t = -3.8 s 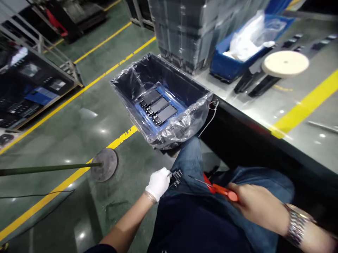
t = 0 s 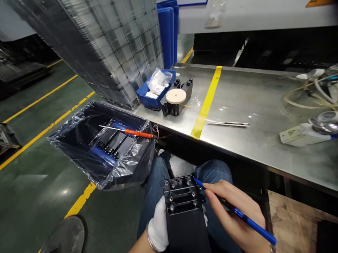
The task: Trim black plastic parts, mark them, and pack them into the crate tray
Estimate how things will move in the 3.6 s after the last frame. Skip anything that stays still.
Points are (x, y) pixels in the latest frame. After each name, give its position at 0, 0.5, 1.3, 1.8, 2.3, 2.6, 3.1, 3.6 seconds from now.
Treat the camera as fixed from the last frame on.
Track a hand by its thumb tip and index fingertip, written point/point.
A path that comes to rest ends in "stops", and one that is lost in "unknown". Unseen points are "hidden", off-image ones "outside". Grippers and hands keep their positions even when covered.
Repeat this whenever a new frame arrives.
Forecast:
blue marker pen: (235, 210) (237, 223) (223, 224) (212, 215) (218, 232) (216, 237) (227, 234) (227, 235)
black plastic housing: (185, 214) (184, 218) (188, 220) (189, 220) (187, 221) (187, 223) (180, 223) (180, 224)
left hand: (177, 190)/(186, 192) (178, 194)/(192, 201) (177, 196)/(194, 201) (180, 192)/(203, 200) (175, 194)/(201, 200) (174, 193)/(198, 198) (172, 194)/(190, 209) (175, 192)/(189, 209)
right hand: (208, 192)/(202, 188) (206, 200)/(199, 199) (194, 203)/(188, 202) (187, 200)/(183, 201) (193, 214)/(187, 215) (191, 219)/(186, 220) (207, 217)/(201, 217) (205, 214)/(199, 211)

